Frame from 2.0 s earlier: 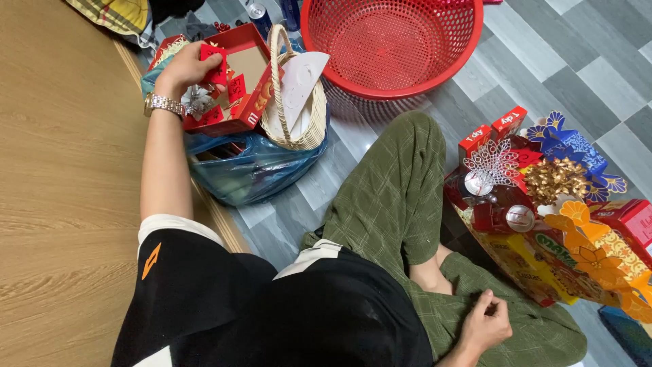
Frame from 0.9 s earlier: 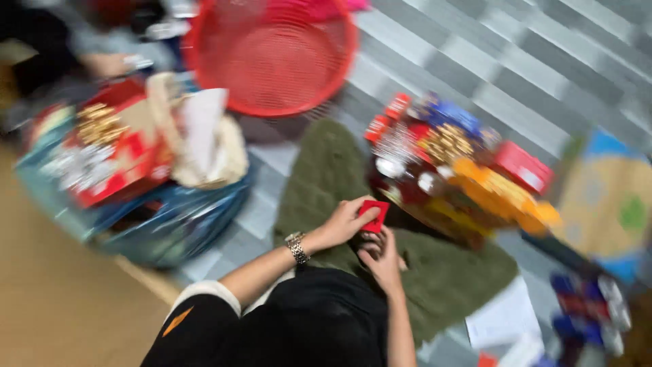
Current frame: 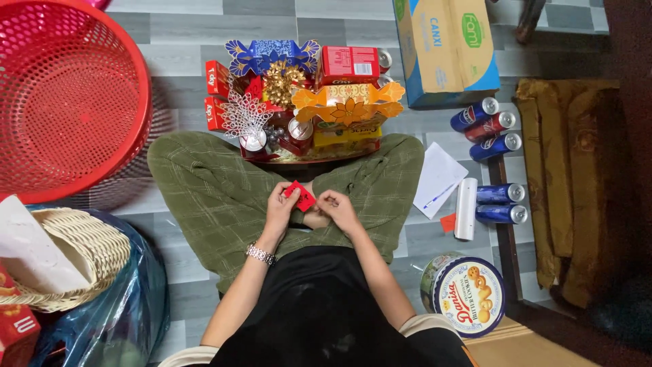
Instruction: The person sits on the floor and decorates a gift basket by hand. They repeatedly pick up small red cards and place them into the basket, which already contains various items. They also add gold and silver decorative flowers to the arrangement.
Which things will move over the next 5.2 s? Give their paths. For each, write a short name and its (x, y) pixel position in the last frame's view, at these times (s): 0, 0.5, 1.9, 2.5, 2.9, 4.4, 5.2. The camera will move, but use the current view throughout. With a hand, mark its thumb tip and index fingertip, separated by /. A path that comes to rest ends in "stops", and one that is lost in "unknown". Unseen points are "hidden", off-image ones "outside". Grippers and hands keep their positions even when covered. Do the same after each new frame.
red calligraphy card: (300, 196) (313, 196) (349, 165) (350, 139) (347, 139) stops
left hand: (298, 189)/(296, 184) (307, 200)/(301, 192) (344, 182)/(340, 177) (349, 157)/(345, 155) (349, 158)/(345, 155) (345, 155)/(341, 150) (314, 199)/(310, 194)
right hand: (316, 201)/(317, 202) (337, 187)/(334, 190) (354, 126)/(353, 124) (345, 92)/(343, 90) (348, 93)/(344, 89) (354, 96)/(351, 90) (345, 115)/(349, 90)

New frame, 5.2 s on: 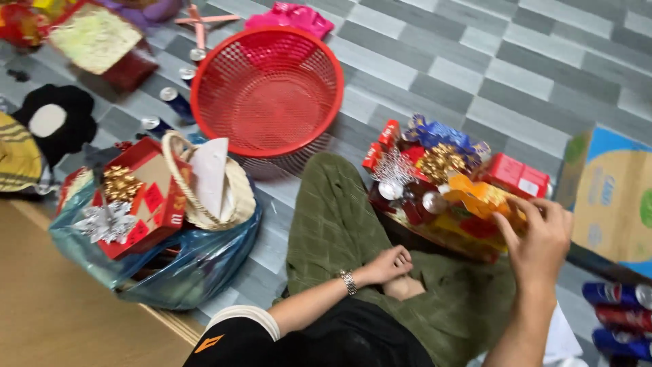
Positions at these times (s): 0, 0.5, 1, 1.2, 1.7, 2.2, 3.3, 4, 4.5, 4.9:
left hand: (410, 268)/(407, 262) (409, 272)/(408, 269) (407, 271)/(406, 267) (409, 271)/(407, 268) (409, 270)/(408, 267) (408, 270)/(408, 268) (403, 268)/(403, 267) (157, 186)/(160, 183) (153, 201)/(140, 210) (149, 203)/(144, 214)
right hand: (498, 217)/(514, 201) (506, 224)/(523, 210) (505, 217)/(524, 206) (507, 218)/(525, 205) (494, 225)/(520, 205) (494, 222)/(520, 204) (433, 261)/(436, 259) (384, 273)/(389, 275) stops

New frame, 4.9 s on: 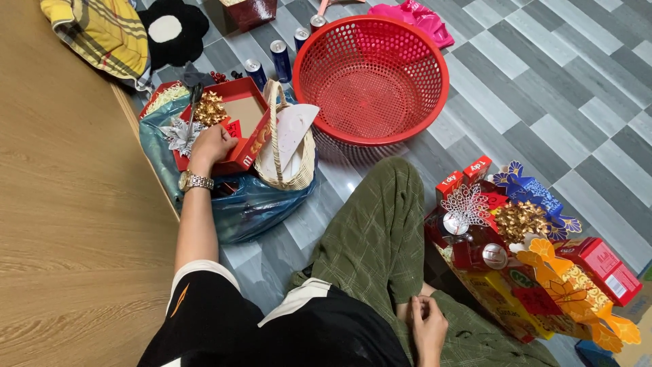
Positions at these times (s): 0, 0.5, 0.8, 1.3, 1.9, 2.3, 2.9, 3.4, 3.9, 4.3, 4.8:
red calligraphy card: hidden hidden (236, 137) (233, 129) (225, 136) (226, 136) (232, 123) (237, 112) hidden hidden hidden
left hand: (235, 141)/(227, 148) (232, 139)/(224, 156) (217, 112)/(217, 115) (192, 100)/(193, 103) (199, 102)/(193, 94) (204, 113)/(199, 113) (231, 116)/(231, 114) (222, 80)/(221, 78) (292, 115)/(295, 100) (415, 258)/(429, 243) (450, 340)/(470, 318)
right hand: (415, 300)/(417, 304) (414, 302)/(416, 304) (413, 303)/(416, 306) (414, 303)/(417, 306) (416, 303)/(418, 306) (416, 304)/(418, 307) (417, 303)/(419, 307) (417, 304)/(419, 306) (412, 300)/(416, 302) (430, 299)/(424, 291) (455, 315)/(438, 302)

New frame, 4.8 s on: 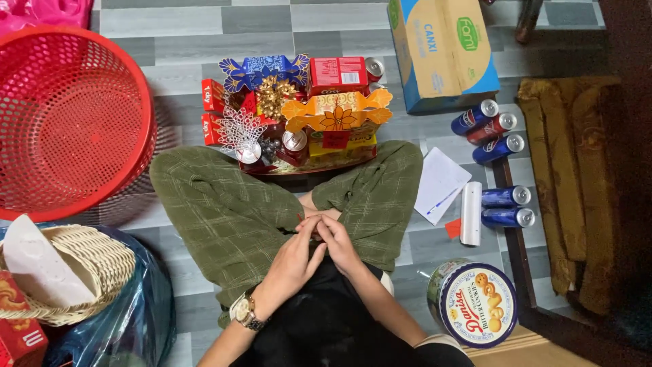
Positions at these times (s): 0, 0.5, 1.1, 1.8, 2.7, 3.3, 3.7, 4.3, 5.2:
red calligraphy card: hidden hidden (321, 243) (387, 186) (390, 143) (381, 142) (376, 144) (375, 149) hidden
left hand: (325, 247)/(319, 218) (314, 247)/(316, 222) (325, 250)/(328, 241) (379, 188)/(376, 186) (383, 151)/(378, 134) (375, 152)/(368, 134) (373, 154)/(364, 138) (369, 159)/(361, 146) (353, 189)/(350, 175)
right hand: (316, 220)/(301, 225) (329, 222)/(326, 222) (327, 241)/(325, 240) (411, 141)/(410, 139) (397, 83)/(396, 82) (389, 82)/(390, 80) (386, 81)/(385, 77) (380, 86)/(379, 79) (380, 84)/(381, 78)

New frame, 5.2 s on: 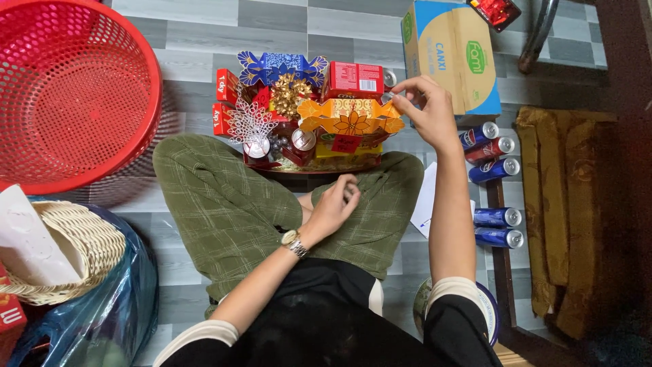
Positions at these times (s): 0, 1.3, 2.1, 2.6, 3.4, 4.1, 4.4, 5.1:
left hand: (356, 195)/(354, 181) (249, 220)/(251, 217) outside outside outside outside outside outside
right hand: (394, 96)/(395, 91) (296, 228)/(301, 220) (304, 224)/(311, 223) (302, 224)/(309, 223) (295, 225)/(298, 220) (298, 227)/(302, 223) stops

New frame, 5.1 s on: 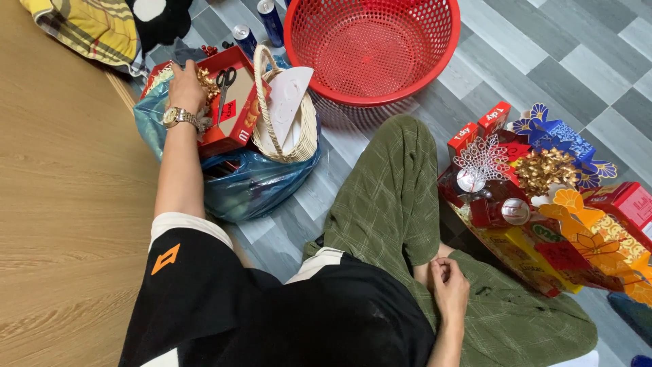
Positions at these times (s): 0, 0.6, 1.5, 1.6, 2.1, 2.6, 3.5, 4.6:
gold decorative flower: (207, 84) (205, 82) (203, 76) (199, 72) (155, 17) (261, 60) (494, 157) (496, 175)
left hand: (203, 93)/(195, 71) (212, 95)/(189, 75) (211, 91)/(194, 66) (207, 87)/(191, 60) (172, 27)/(127, 5) unknown

